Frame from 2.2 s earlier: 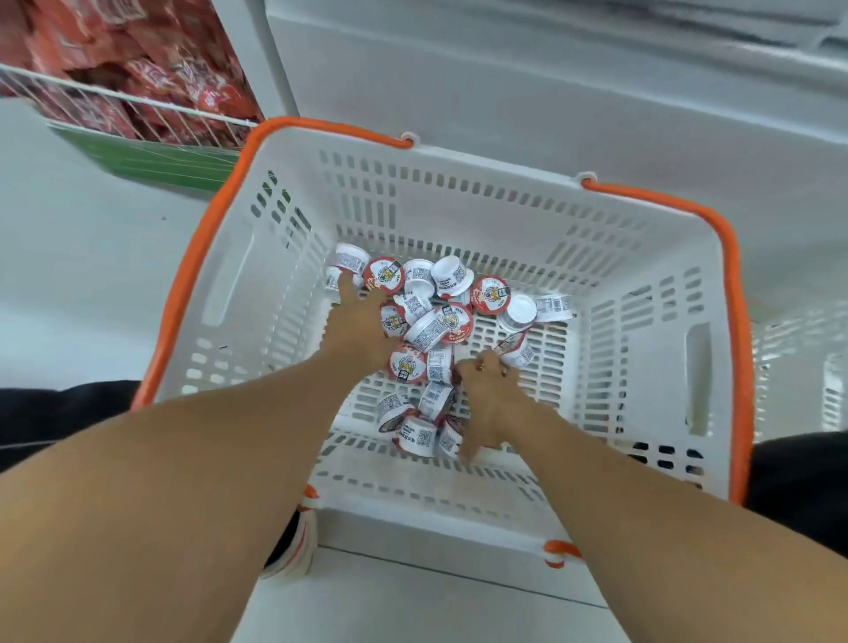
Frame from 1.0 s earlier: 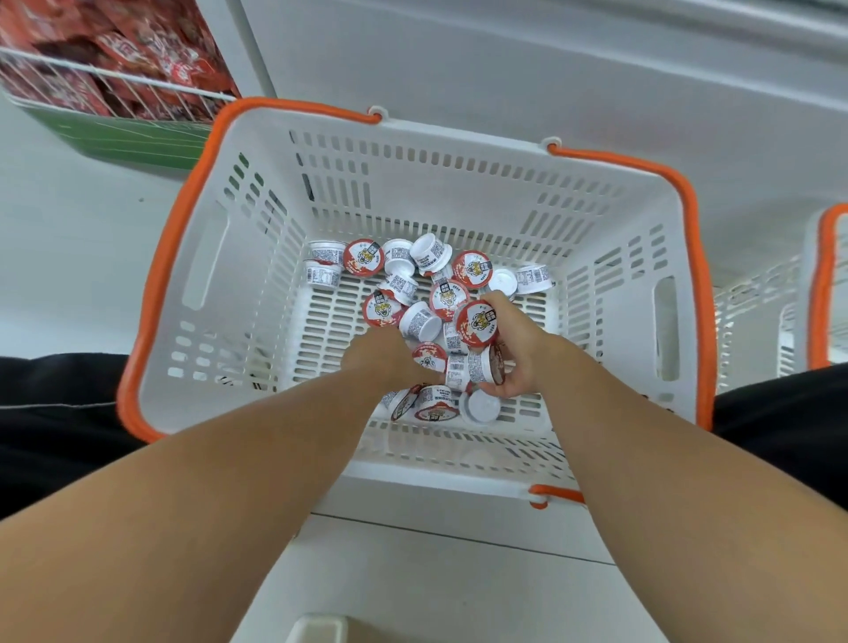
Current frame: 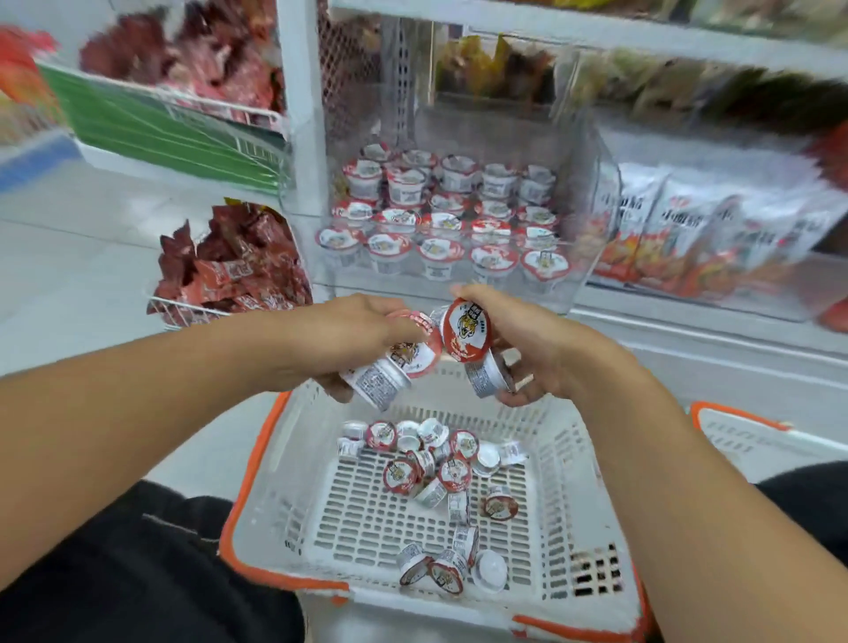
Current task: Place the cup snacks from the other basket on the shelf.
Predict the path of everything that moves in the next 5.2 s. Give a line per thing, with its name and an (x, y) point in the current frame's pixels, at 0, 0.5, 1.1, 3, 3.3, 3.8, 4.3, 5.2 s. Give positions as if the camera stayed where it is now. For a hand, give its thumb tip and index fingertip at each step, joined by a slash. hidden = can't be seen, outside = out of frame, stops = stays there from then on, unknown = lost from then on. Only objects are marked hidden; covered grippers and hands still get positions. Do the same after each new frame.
red-lidded white snack cup: (465, 329) (494, 242) (386, 122) (417, 158) (435, 148) (543, 206) (545, 200) (538, 206)
red-lidded white snack cup: (489, 374) (527, 272) (469, 186) (493, 199) stops
red-lidded white snack cup: (411, 342) (429, 259) (344, 156) (402, 216) (417, 211) (417, 210) (417, 174) (377, 153)
left hand: (435, 331)/(431, 335) (480, 228)/(465, 230) (383, 117)/(372, 135) (411, 145)/(400, 126) (433, 134)/(415, 132) (463, 150)/(445, 173) (448, 192)/(421, 137) (407, 174)/(371, 119)
right hand: (452, 288)/(464, 347) (455, 184)/(475, 243) (461, 195)/(447, 173) (516, 184)/(513, 181) (433, 137)/(409, 133) (547, 188)/(560, 189) (533, 209)/(548, 174) (455, 166)/(471, 164)

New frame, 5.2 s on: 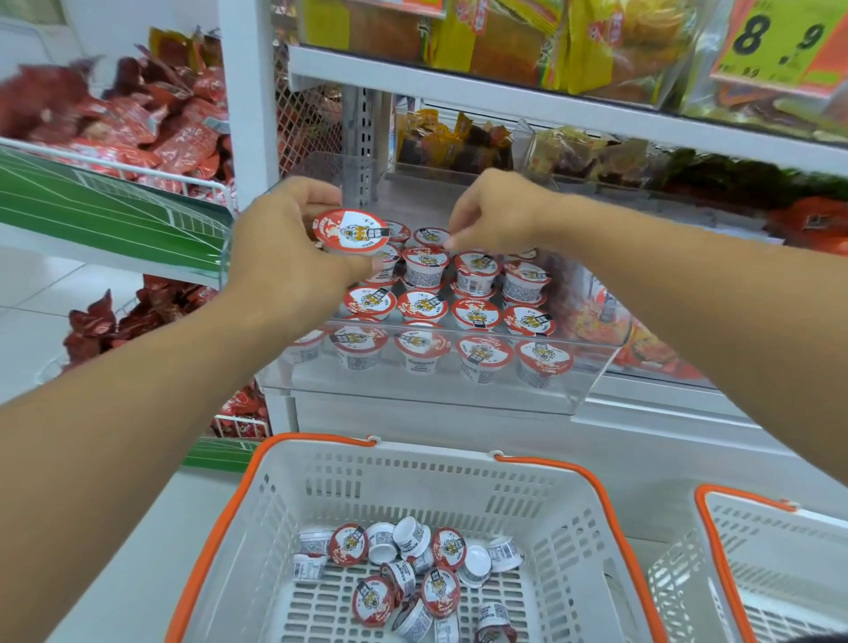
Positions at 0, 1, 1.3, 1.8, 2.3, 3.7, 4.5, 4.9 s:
red-lidded white snack cup: (350, 232) (313, 282) (319, 306) hidden hidden hidden hidden hidden
red-lidded white snack cup: hidden hidden hidden outside outside (409, 223) (367, 287) (377, 291)
red-lidded white snack cup: hidden hidden hidden hidden outside (342, 274) (332, 230) (384, 242)
red-lidded white snack cup: hidden hidden hidden hidden hidden (290, 314) (263, 216) (314, 238)
left hand: (388, 259)/(343, 194) (283, 332)/(278, 320) (392, 568)/(376, 529) outside outside (351, 218)/(320, 254) (324, 187)/(294, 242) (385, 212)/(371, 234)
right hand: (439, 244)/(454, 240) (330, 275)/(346, 260) (430, 586)/(424, 553) outside outside (412, 247)/(441, 210) (367, 278)/(408, 266) (398, 219)/(388, 224)

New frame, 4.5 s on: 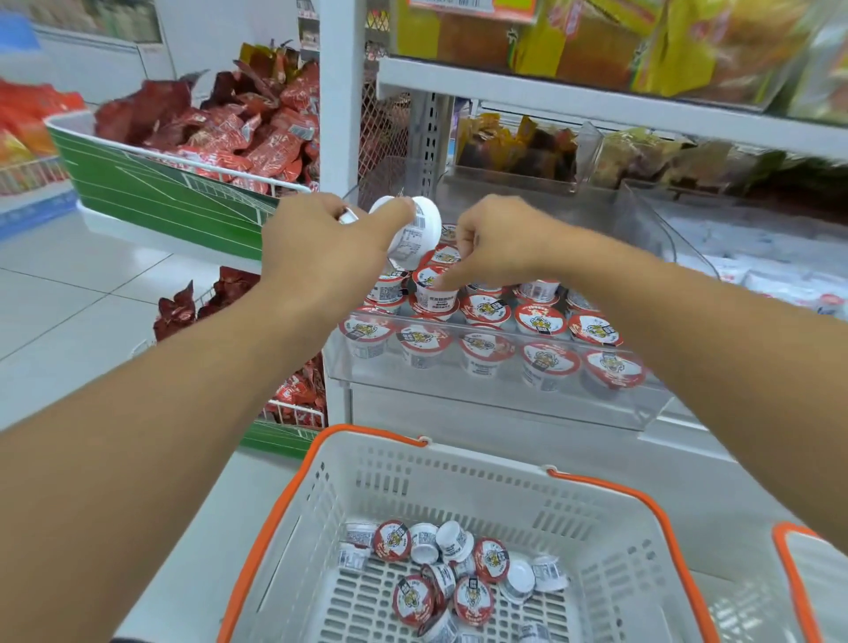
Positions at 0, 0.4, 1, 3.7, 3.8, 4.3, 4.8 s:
red-lidded white snack cup: (411, 232) (456, 244) (484, 287) hidden hidden hidden hidden
red-lidded white snack cup: (348, 217) (388, 239) (403, 252) hidden hidden hidden hidden
red-lidded white snack cup: hidden hidden hidden hidden outside outside (457, 639)
left hand: (408, 191)/(373, 242) (464, 216)/(446, 236) (455, 281)/(429, 241) outside outside outside/(450, 580) (473, 610)/(476, 624)
right hand: (434, 279)/(474, 269) (475, 222)/(462, 227) (476, 303)/(478, 271) outside/(504, 626) outside/(498, 632) outside outside

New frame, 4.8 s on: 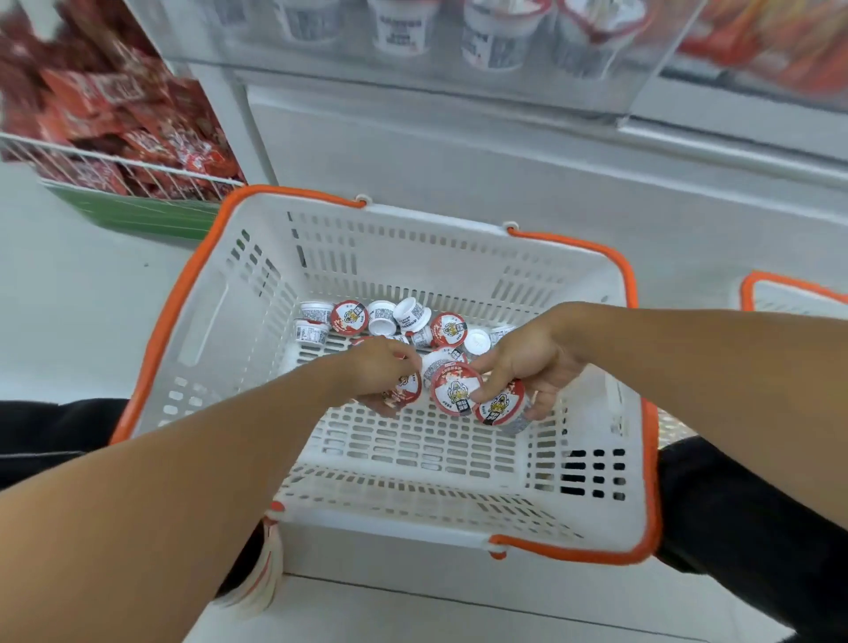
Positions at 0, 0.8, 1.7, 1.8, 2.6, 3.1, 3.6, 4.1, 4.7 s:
red-lidded white snack cup: (501, 404) outside outside hidden outside outside stops
red-lidded white snack cup: (454, 387) outside outside outside outside outside outside outside hidden
red-lidded white snack cup: (403, 386) outside outside outside outside outside outside outside outside
left hand: (419, 363)/(423, 374) outside outside outside outside outside outside outside outside
right hand: (476, 403)/(458, 402) outside outside outside outside outside outside outside outside

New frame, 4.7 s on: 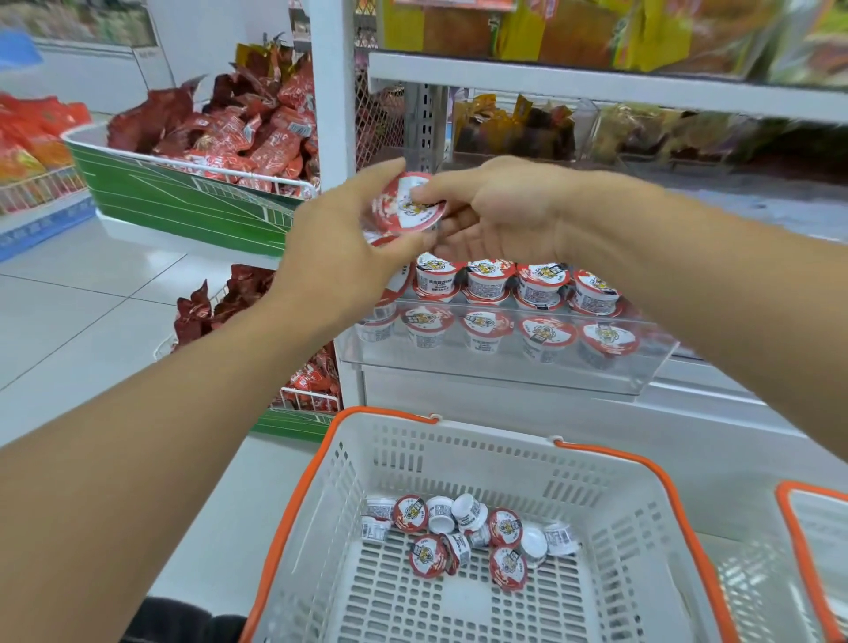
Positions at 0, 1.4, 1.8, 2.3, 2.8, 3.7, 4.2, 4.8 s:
red-lidded white snack cup: (407, 204) (441, 296) hidden hidden hidden hidden hidden hidden
red-lidded white snack cup: (392, 272) (485, 300) (494, 305) hidden hidden hidden hidden hidden
red-lidded white snack cup: (507, 567) (507, 567) (507, 567) (508, 569) (492, 607) (560, 277) (556, 289) (552, 309)
red-lidded white snack cup: (428, 555) (428, 555) (428, 555) (432, 557) (451, 604) (484, 280) (502, 278) (619, 292)
left hand: (433, 226)/(402, 154) (444, 281)/(409, 320) (471, 264)/(438, 292) (439, 589)/(422, 542) (460, 642)/(450, 613) (521, 307)/(503, 258) (547, 312)/(533, 259) (607, 301)/(546, 328)
right hand: (408, 197)/(414, 219) (499, 295)/(501, 291) (513, 272)/(531, 269) (515, 602)/(517, 542) (513, 640)/(494, 617) (559, 312)/(555, 277) (553, 310)/(551, 307) (606, 299)/(604, 278)

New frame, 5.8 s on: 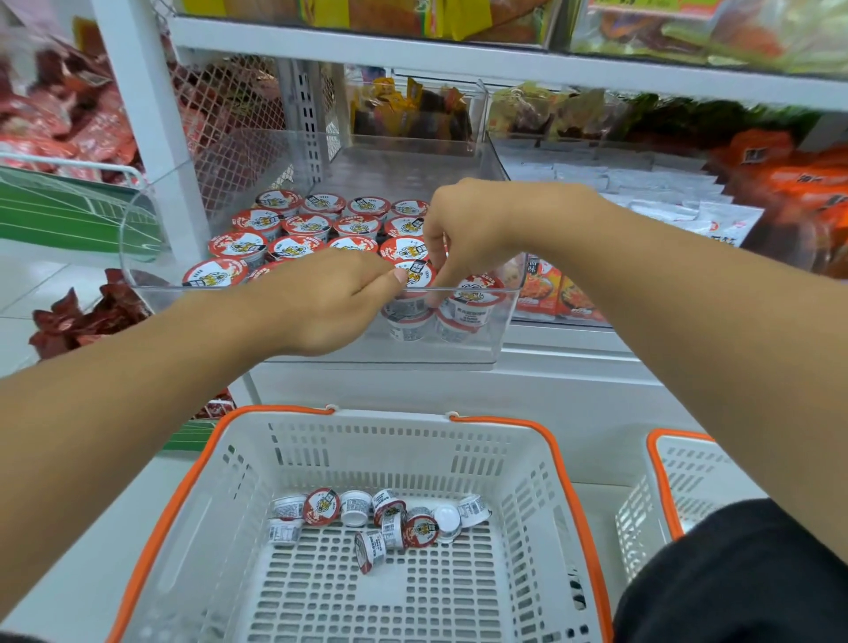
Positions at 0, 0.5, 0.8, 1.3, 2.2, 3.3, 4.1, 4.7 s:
red-lidded white snack cup: hidden hidden hidden hidden hidden (460, 498) (304, 189) (272, 187)
red-lidded white snack cup: hidden hidden hidden hidden hidden (391, 448) (173, 203) (208, 233)
left hand: (404, 259)/(371, 303) (404, 258)/(370, 303) (403, 259)/(372, 303) (406, 260)/(374, 304) (307, 555)/(304, 494) (407, 480)/(397, 429) (216, 235)/(177, 186) (235, 261)/(207, 208)
right hand: (420, 304)/(446, 275) (427, 291)/(434, 253) (439, 298)/(447, 270) (433, 284)/(440, 264) (435, 560)/(433, 509) (379, 420)/(388, 462) (300, 166)/(307, 163) (283, 173)/(286, 169)

